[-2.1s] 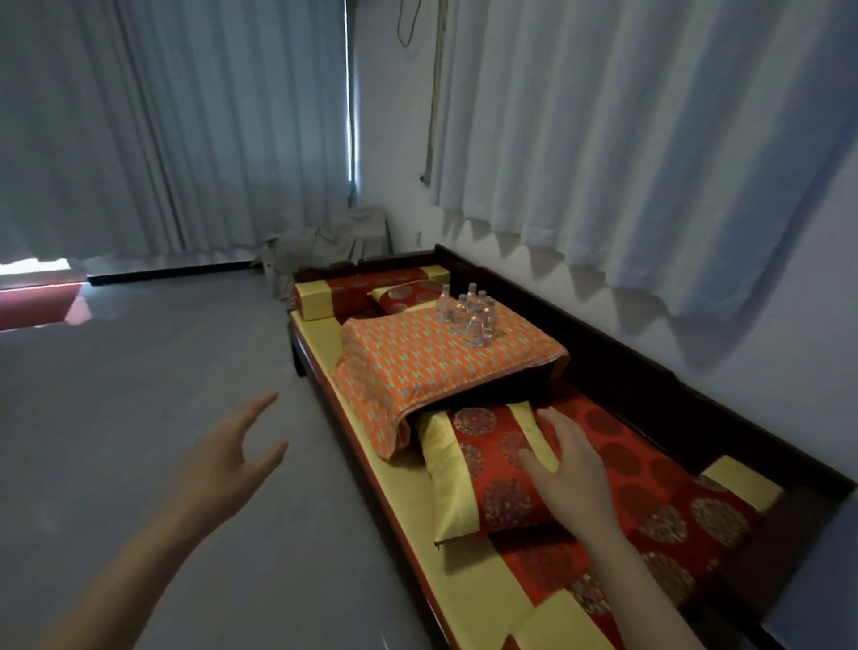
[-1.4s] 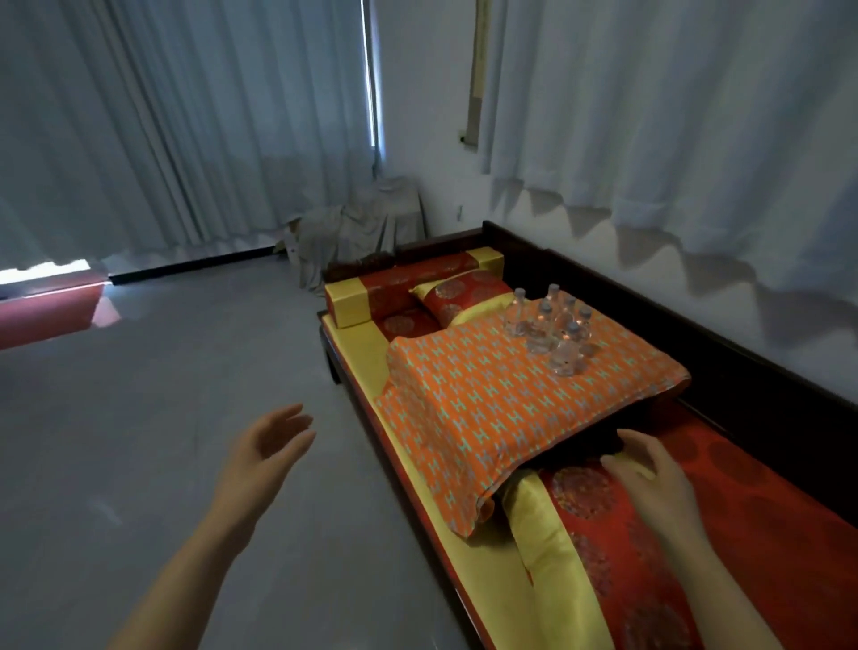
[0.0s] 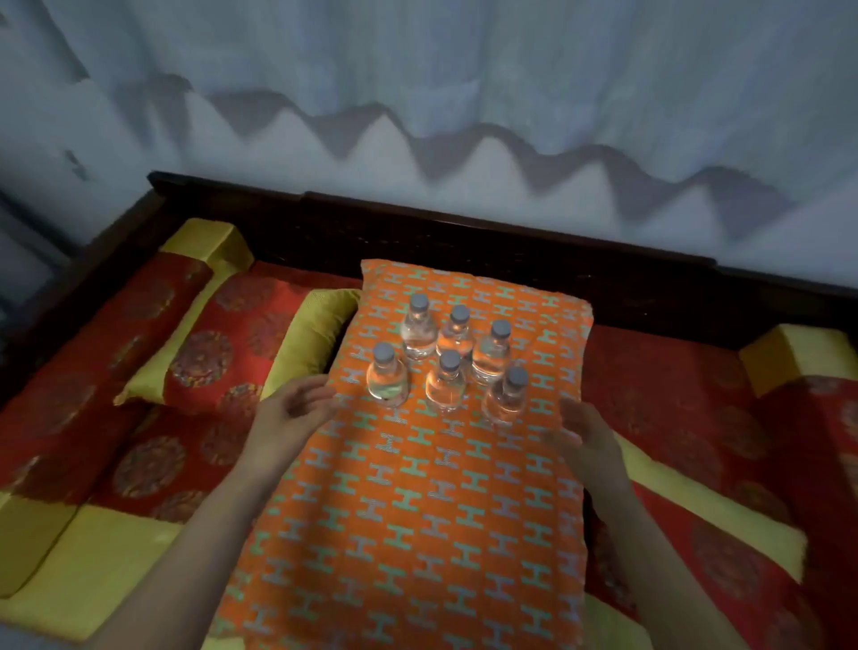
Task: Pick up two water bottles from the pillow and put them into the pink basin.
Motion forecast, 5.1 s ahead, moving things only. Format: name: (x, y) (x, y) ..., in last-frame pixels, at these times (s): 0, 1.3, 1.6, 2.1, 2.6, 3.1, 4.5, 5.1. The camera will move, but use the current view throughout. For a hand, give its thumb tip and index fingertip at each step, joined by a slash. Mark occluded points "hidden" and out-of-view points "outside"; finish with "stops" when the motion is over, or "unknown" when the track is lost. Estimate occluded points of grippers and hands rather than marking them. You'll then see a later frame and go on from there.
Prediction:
small clear water bottle: (387, 377) (364, 382) (371, 388) (385, 398) (514, 453) outside outside outside
small clear water bottle: (505, 397) (508, 422) (522, 430) (562, 452) (777, 622) outside hidden outside
left hand: (338, 409)/(331, 382) (376, 403)/(368, 365) (384, 407)/(378, 372) (404, 425)/(391, 376) (530, 486)/(535, 441) outside outside outside
right hand: (538, 434)/(555, 407) (487, 420)/(511, 401) (508, 428)/(526, 415) (547, 450)/(568, 427) (761, 631)/(822, 605) outside unknown

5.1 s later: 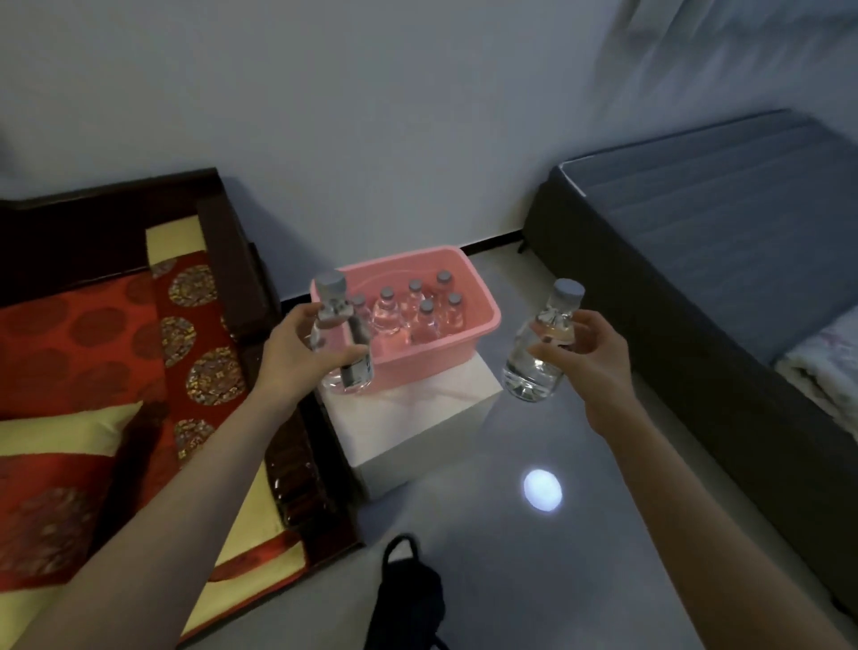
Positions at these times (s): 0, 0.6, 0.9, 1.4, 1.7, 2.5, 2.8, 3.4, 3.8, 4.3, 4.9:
small clear water bottle: (341, 335) (344, 295) (356, 313) (363, 322) (365, 344) (366, 341) (369, 335) (371, 338) (371, 338) (371, 338) hidden
small clear water bottle: (542, 344) (446, 285) (409, 309) (396, 333) (397, 340) (396, 332) (398, 331) (399, 333) (399, 333) (399, 333) hidden
left hand: (367, 350)/(333, 309) (369, 294)/(341, 273) (376, 317)/(352, 291) (378, 314)/(360, 300) (376, 327)/(356, 320) (373, 327)/(367, 320) (372, 325)/(373, 319) (373, 285)/(367, 283) (338, 149)/(324, 135) (147, 35)/outside unknown
right hand: (527, 352)/(553, 318) (434, 279)/(439, 258) (399, 304)/(403, 282) (390, 324)/(388, 308) (385, 331)/(390, 317) (394, 318)/(388, 313) (397, 315)/(395, 317) (402, 284)/(396, 277) (399, 148)/(404, 123) (351, 48)/outside outside

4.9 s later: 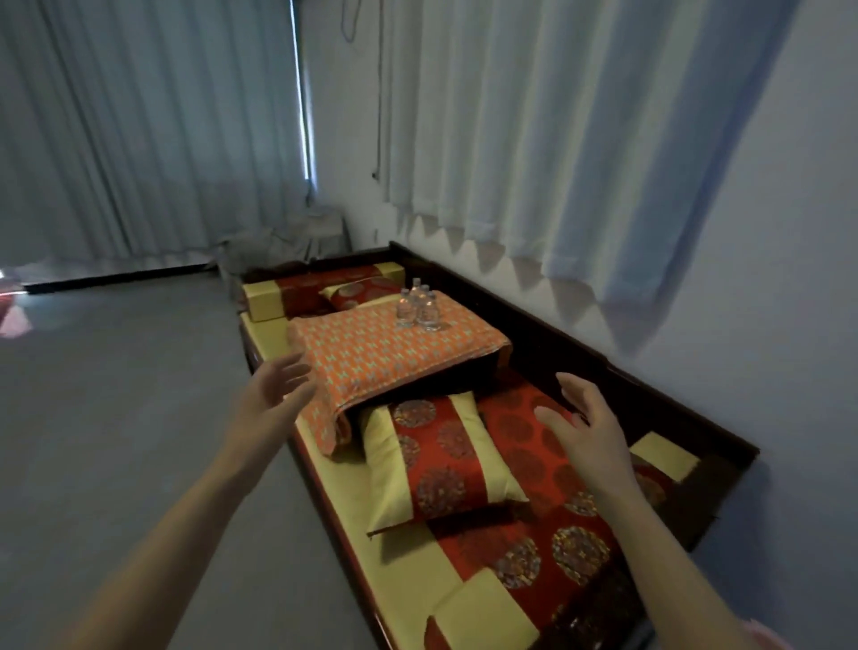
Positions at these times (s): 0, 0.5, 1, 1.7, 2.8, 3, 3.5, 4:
small clear water bottle: (416, 292) (416, 292) (416, 292) (416, 292) (410, 293) (411, 294) (386, 286) (374, 261)
small clear water bottle: (405, 310) (405, 310) (405, 310) (405, 310) (400, 312) (399, 309) (397, 303) (391, 281)
left hand: (315, 383)/(307, 354) (176, 354)/(173, 337) (211, 288)/(208, 279) (296, 253)/(300, 248) (402, 302)/(416, 291) (405, 303)/(418, 294) (383, 294)/(392, 289) (371, 270)/(382, 259)
right hand: (531, 408)/(550, 374) (360, 350)/(375, 331) (347, 300)/(356, 286) (358, 282)/(374, 275) (387, 308)/(409, 307) (389, 306)/(406, 300) (386, 296)/(401, 297) (380, 276)/(392, 272)

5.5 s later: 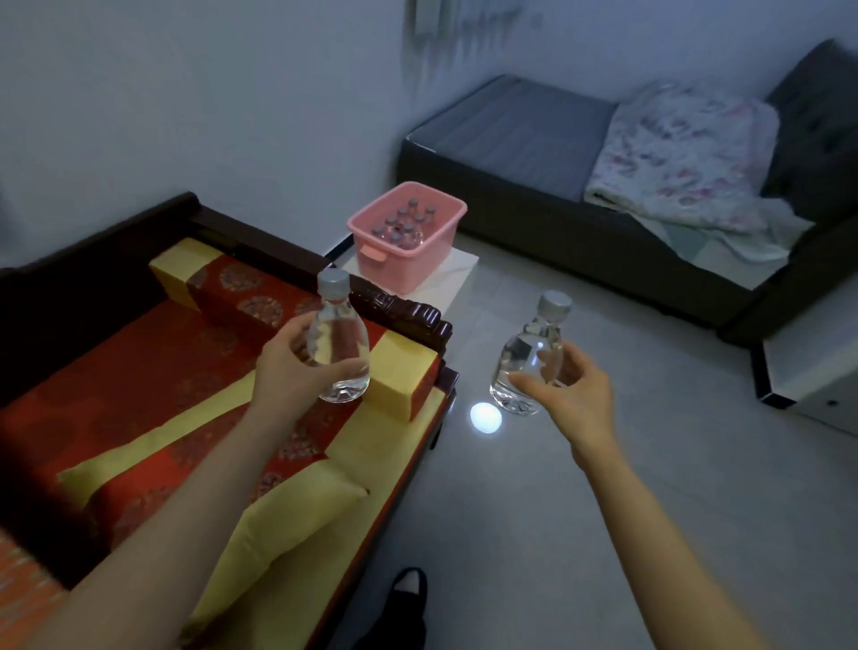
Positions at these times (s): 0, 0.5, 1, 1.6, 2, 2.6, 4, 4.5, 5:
small clear water bottle: (339, 339) (422, 247) (450, 186) (431, 168) (414, 174) (418, 208) (428, 245) stops
small clear water bottle: (528, 357) (566, 234) (551, 164) (494, 146) (455, 158) (444, 185) (439, 227) (441, 214) (442, 213)
left hand: (363, 369)/(333, 321) (445, 260)/(421, 233) (472, 193)/(438, 178) (444, 181)/(421, 163) (431, 176)/(402, 173) (432, 205)/(412, 196) (431, 228)/(429, 219) stops
right hand: (509, 382)/(537, 343) (547, 263)/(569, 239) (539, 191)/(544, 170) (489, 168)/(489, 150) (456, 176)/(453, 158) (451, 198)/(435, 187) (441, 227)/(428, 230) (443, 215)/(443, 219) (444, 216)/(444, 216)

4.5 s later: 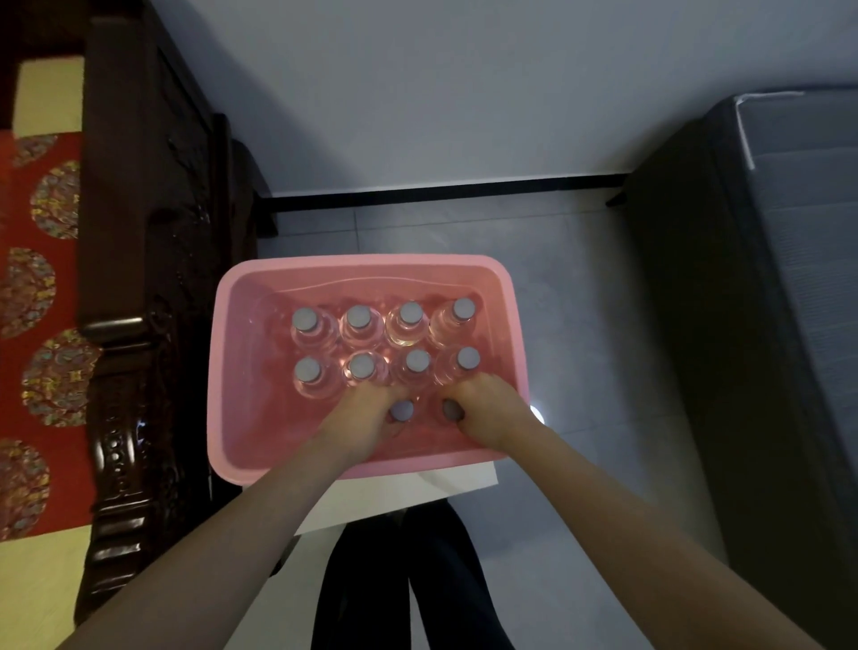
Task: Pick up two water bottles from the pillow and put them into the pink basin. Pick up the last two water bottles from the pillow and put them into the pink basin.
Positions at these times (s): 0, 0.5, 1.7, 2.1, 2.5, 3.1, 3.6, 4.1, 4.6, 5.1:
small clear water bottle: (398, 410) (397, 410) (395, 392) stops

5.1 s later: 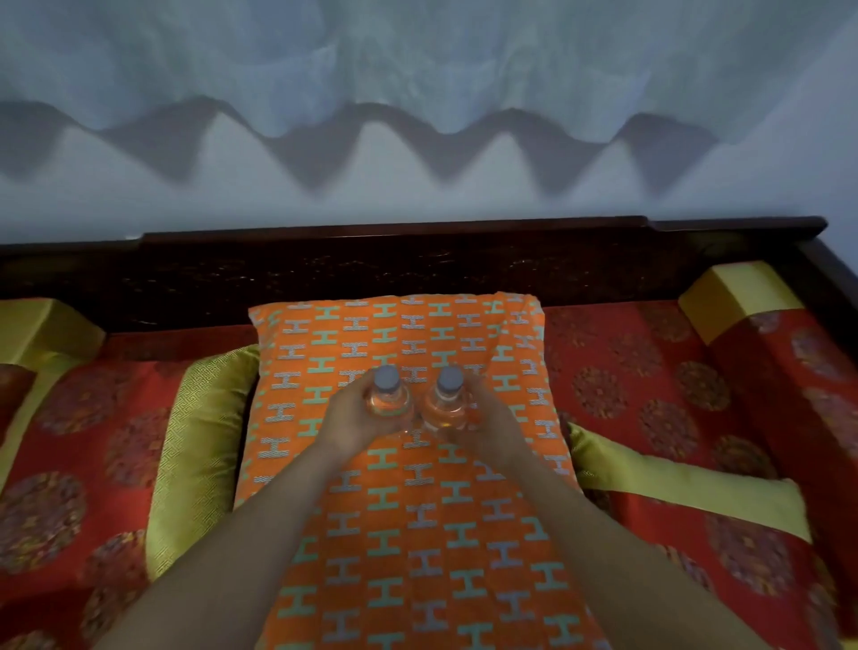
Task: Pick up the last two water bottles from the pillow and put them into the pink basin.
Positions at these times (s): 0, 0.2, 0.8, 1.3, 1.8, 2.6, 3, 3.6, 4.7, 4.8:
small clear water bottle: (389, 398) (365, 418) (345, 480) outside hidden outside outside outside outside outside
small clear water bottle: (446, 401) (454, 407) (572, 472) hidden hidden hidden hidden outside outside outside
left hand: (412, 427)/(396, 375) (385, 444)/(369, 398) (362, 525)/(339, 427) outside unknown
right hand: (434, 432)/(447, 370) (432, 433)/(448, 382) (559, 500)/(576, 433) unknown

